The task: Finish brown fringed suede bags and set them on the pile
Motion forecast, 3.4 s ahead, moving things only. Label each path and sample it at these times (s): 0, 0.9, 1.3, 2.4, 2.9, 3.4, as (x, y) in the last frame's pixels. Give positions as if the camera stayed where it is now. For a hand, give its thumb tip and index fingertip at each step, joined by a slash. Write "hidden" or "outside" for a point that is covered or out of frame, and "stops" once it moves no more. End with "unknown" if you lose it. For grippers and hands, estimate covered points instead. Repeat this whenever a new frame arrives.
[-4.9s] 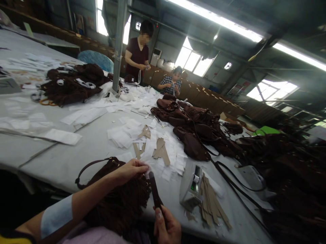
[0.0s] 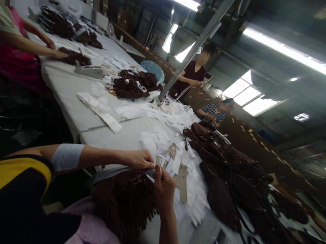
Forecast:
brown fringed suede bag: (126, 202) (128, 199) (125, 198) (128, 212) (127, 214) (125, 215)
translucent white strap sleeve: (115, 170) (125, 163) (130, 158) (129, 175) (129, 179) (122, 183)
left hand: (154, 166)/(145, 168) (160, 165)/(152, 164) (167, 156)/(159, 155) (160, 186)/(155, 186) (161, 196)/(154, 196) (156, 199)/(165, 186)
right hand: (160, 168)/(158, 182) (162, 184)/(157, 179) (161, 182)/(154, 180) (158, 203)/(159, 196) (156, 207)/(157, 201) (155, 206)/(154, 201)

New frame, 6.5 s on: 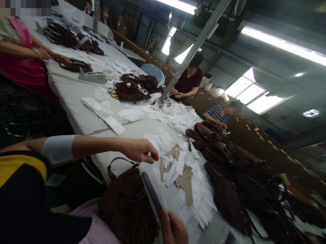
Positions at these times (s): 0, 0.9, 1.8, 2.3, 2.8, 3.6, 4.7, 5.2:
translucent white strap sleeve: hidden (163, 196) (167, 193) (169, 194) (161, 197) (159, 195) (157, 197) (159, 198)
left hand: (152, 163)/(156, 163) (164, 205)/(167, 198) (173, 179)/(166, 186) (172, 184)/(170, 181) (173, 194)/(165, 196) (167, 177)/(165, 186) (161, 181)/(155, 187) (166, 202)/(160, 196)

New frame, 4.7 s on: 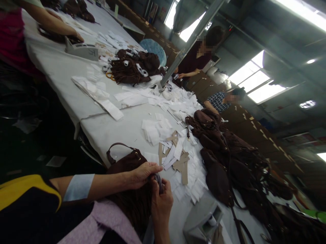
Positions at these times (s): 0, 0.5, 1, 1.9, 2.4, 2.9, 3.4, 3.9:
translucent white strap sleeve: (158, 182) (160, 182) (164, 186) (174, 177) (173, 179) (177, 179) (172, 177) (180, 180)
left hand: (163, 168)/(156, 172) (168, 187)/(162, 181) (178, 178)/(169, 174) (186, 158)/(181, 164) (183, 155)/(179, 164) (188, 157)/(184, 165) (183, 153)/(177, 158) (193, 157)/(187, 162)
right hand: (156, 180)/(157, 180) (155, 183)/(155, 181) (159, 180)/(158, 185) (170, 176)/(169, 178) (170, 180)/(168, 182) (171, 181)/(170, 181) (170, 179)/(169, 181) (172, 181)/(173, 183)

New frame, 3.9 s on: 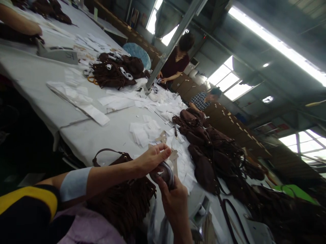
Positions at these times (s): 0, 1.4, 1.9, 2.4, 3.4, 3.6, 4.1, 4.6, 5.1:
translucent white strap sleeve: (166, 175) (158, 172) (165, 175) (169, 174) (168, 176) (179, 176) (176, 179) (172, 177) (168, 181)
left hand: (174, 152)/(171, 157) (161, 159)/(158, 156) (174, 182)/(172, 171) (181, 186)/(177, 173) (183, 170)/(180, 166) (191, 177)/(186, 171) (183, 185)/(180, 178) (182, 163)/(174, 164) (181, 174)/(174, 172)
right hand: (159, 177)/(160, 179) (161, 186)/(164, 175) (160, 179)/(160, 181) (165, 180)/(169, 176) (165, 179)/(166, 181) (169, 176)/(171, 175) (167, 180)/(166, 182) (172, 175)/(171, 178) (166, 177)/(166, 178)

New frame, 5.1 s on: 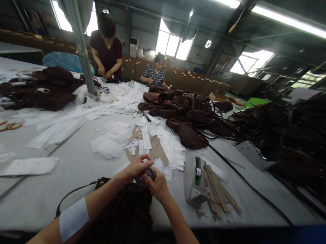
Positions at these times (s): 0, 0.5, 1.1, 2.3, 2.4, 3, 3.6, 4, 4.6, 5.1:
brown fringed suede bag: (121, 211) (121, 211) (113, 219) (118, 216) (118, 214) (121, 211) (116, 228) stops
translucent white strap sleeve: (147, 176) (143, 181) (146, 186) (143, 192) (143, 192) (144, 191) (142, 188) (139, 187) (139, 186) (138, 183)
tan cardboard strip: hidden hidden hidden (220, 194) (220, 194) (219, 185) (205, 194) (164, 193) (150, 197) (146, 189)
left hand: (153, 161)/(149, 162) (149, 175)/(140, 180) (151, 185)/(143, 188) (139, 189)/(134, 195) (139, 190)/(135, 195) (139, 187)/(135, 194) (142, 178)/(137, 185) (137, 176)/(135, 183) (140, 180)/(141, 172) (141, 183)/(145, 177)
right hand: (145, 173)/(147, 173) (144, 181)/(149, 180) (144, 186)/(148, 186) (227, 197)/(224, 191) (240, 199)/(236, 197) (224, 191)/(224, 194) (203, 194)/(202, 193) (166, 197)/(166, 191) (152, 199)/(152, 202) (151, 192)/(150, 194)

